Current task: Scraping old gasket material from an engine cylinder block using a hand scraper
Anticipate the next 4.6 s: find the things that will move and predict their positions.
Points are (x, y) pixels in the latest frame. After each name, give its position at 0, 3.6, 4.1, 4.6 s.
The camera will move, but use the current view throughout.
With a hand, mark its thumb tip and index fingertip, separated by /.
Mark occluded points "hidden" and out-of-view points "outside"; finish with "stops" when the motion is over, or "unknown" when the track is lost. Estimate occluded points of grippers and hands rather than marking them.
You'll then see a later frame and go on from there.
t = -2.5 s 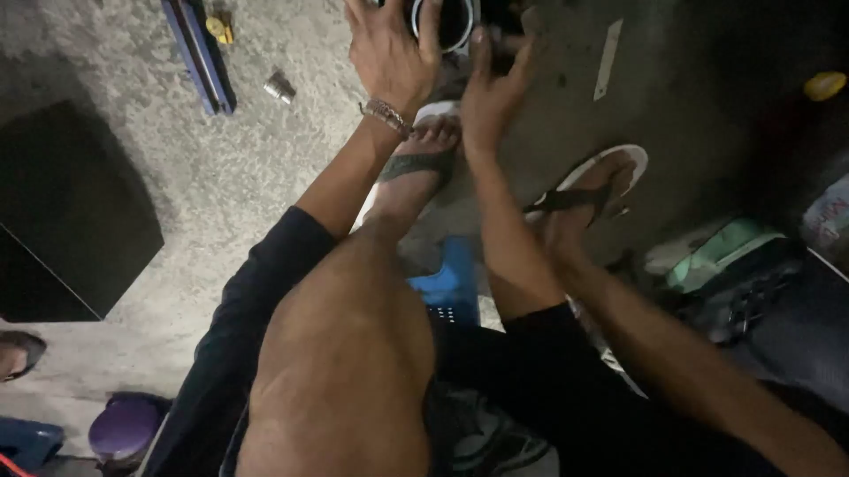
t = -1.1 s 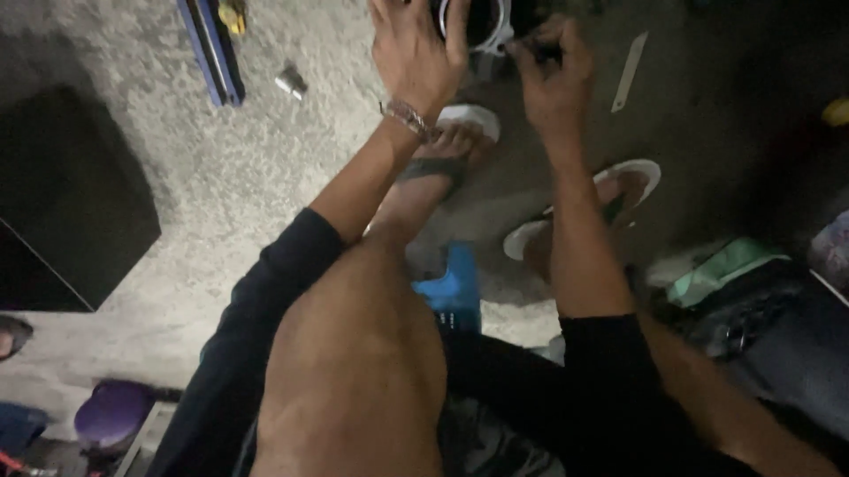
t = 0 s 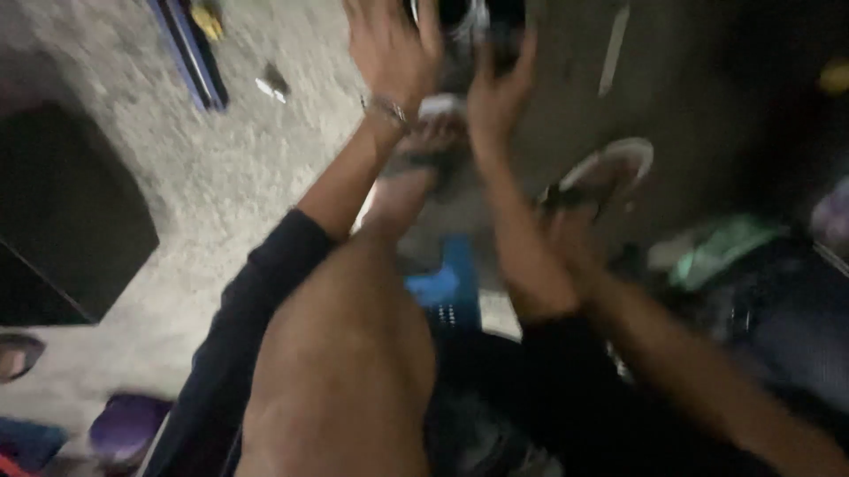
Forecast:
right hand: (483, 45)/(518, 21) (513, 50)/(500, 42) (476, 12)/outside unknown

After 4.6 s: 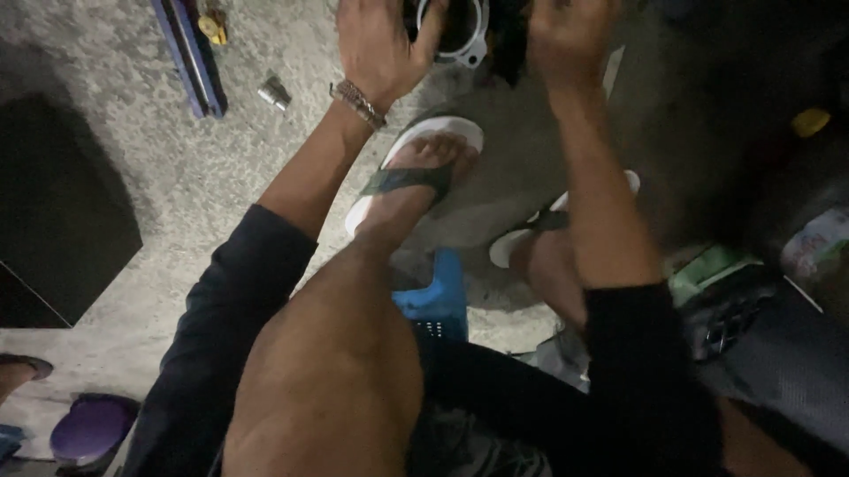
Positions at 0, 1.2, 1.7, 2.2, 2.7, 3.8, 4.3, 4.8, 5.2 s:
engine cylinder block: (450, 20) (423, 41) (427, 44) (426, 46) (425, 46) (427, 42) (426, 33) (421, 26) (413, 11)
silver utility knife blade: (613, 69) (468, 76) (459, 65) (461, 59) (458, 67) (461, 60) (462, 60) (464, 61) (456, 50)
left hand: (438, 9)/outside (469, 89)/outside (464, 81)/(408, 0) (465, 77)/(411, 4) (468, 83)/(414, 4) (471, 72)/(417, 1) (464, 68)/outside (452, 66)/outside (453, 59)/outside

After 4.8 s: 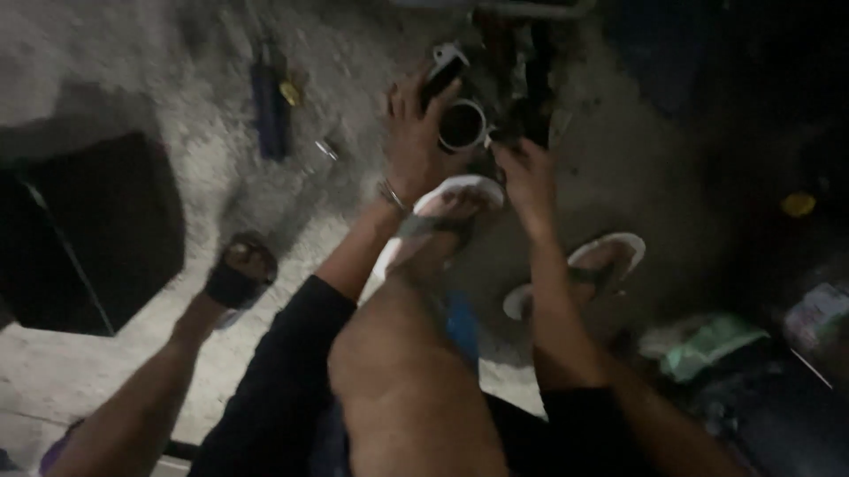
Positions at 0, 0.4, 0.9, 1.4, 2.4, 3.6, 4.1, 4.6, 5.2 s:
engine cylinder block: (456, 111) (452, 100) stops
silver utility knife blade: (490, 140) (485, 133) (483, 135) (483, 134) (493, 130) (486, 119) (504, 121) (485, 140) (481, 136)
right hand: (500, 151)/(502, 155) (495, 141)/(498, 150) (491, 140)/(493, 143) (490, 140)/(489, 141) (500, 142)/(501, 143) (489, 131)/(497, 128) (503, 135)/(508, 132) (487, 153)/(492, 135) (480, 152)/(484, 133)

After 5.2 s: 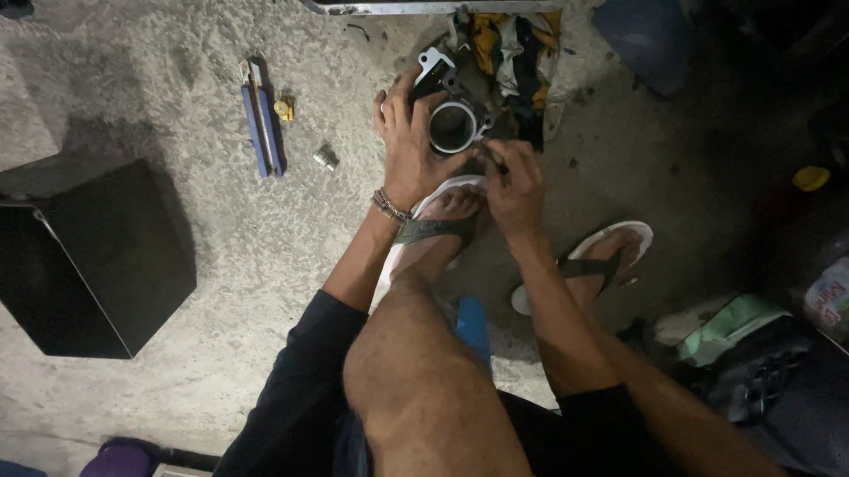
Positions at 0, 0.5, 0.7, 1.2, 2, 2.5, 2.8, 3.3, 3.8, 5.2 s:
silver utility knife blade: (483, 146) (483, 147) (483, 144) (483, 146) (491, 132) (492, 130) (492, 130) (490, 132) (493, 145) (495, 129)
right hand: (483, 162)/(485, 143) (483, 159)/(486, 144) (480, 159)/(485, 143) (485, 162)/(488, 145) (495, 141)/(500, 132) (495, 140)/(501, 135) (493, 141)/(500, 137) (490, 142)/(496, 140) (494, 161)/(500, 150) (493, 140)/(500, 141)

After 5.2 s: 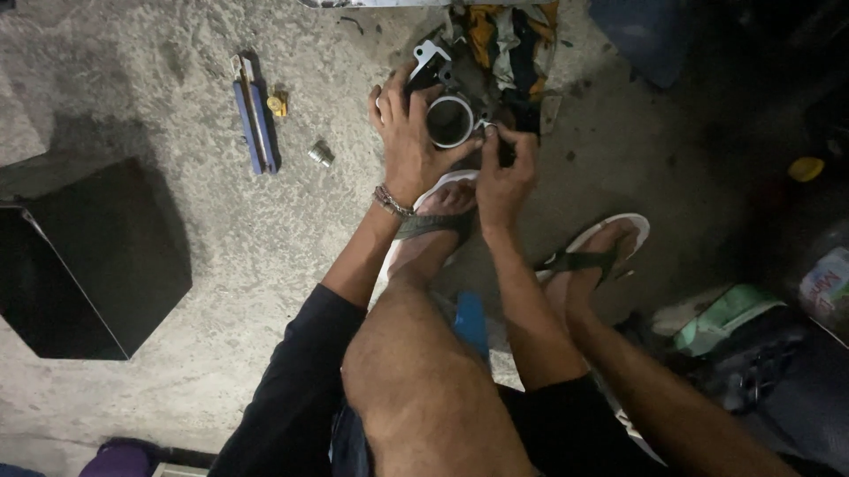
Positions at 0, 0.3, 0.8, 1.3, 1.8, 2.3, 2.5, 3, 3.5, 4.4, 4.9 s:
silver utility knife blade: (488, 125) (488, 126) (486, 129) (490, 126) (489, 125) hidden hidden hidden (571, 162) stops
small piece of sandpaper: (550, 107) (550, 107) (550, 107) (550, 107) (550, 107) (550, 107) (550, 107) (556, 111) (494, 153) (542, 115) (495, 155)
left hand: (488, 140)/(440, 92) (488, 140)/(440, 91) (485, 139)/(440, 91) (482, 141)/(442, 89) (483, 138)/(441, 88) (479, 115)/(432, 87) (485, 123)/(430, 84) (451, 102)/(415, 68) (461, 106)/(419, 71) (444, 110)/(420, 73) (440, 113)/(417, 75)
right hand: (486, 136)/(494, 136) (486, 137)/(493, 137) (485, 138)/(492, 137) (485, 138)/(494, 137) (486, 138)/(495, 134) (566, 130)/(574, 129) (563, 130)/(574, 122) (551, 121)/(561, 111) (483, 141)/(493, 138) (559, 100)/(571, 95) (483, 139)/(495, 139)

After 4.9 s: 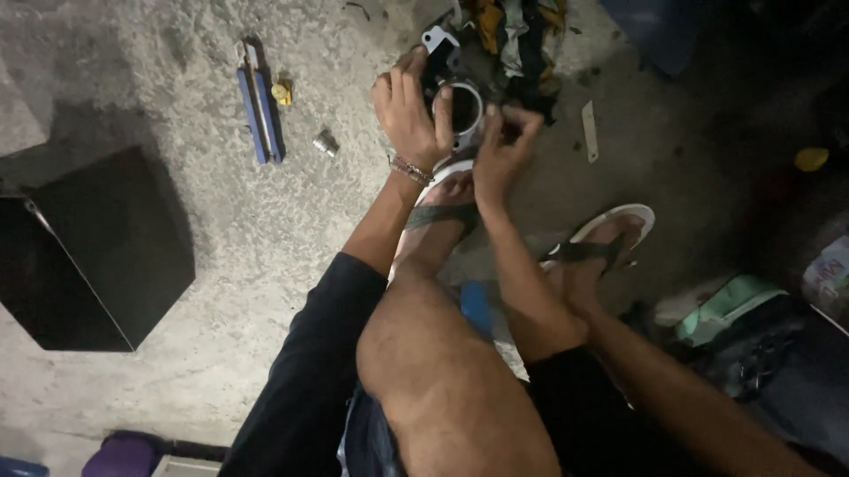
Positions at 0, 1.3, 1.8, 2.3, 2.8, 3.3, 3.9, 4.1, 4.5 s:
small piece of sandpaper: (507, 129) (519, 137) (510, 137) (497, 113) (498, 114) (499, 113) (497, 117) (499, 114) (506, 110)
right hand: (490, 119)/(502, 120) (511, 148)/(525, 124) (499, 141)/(506, 129) (493, 126)/(493, 115) (494, 127)/(493, 117) (497, 125)/(495, 115) (494, 125)/(493, 119) (495, 127)/(491, 120) (504, 119)/(498, 112)

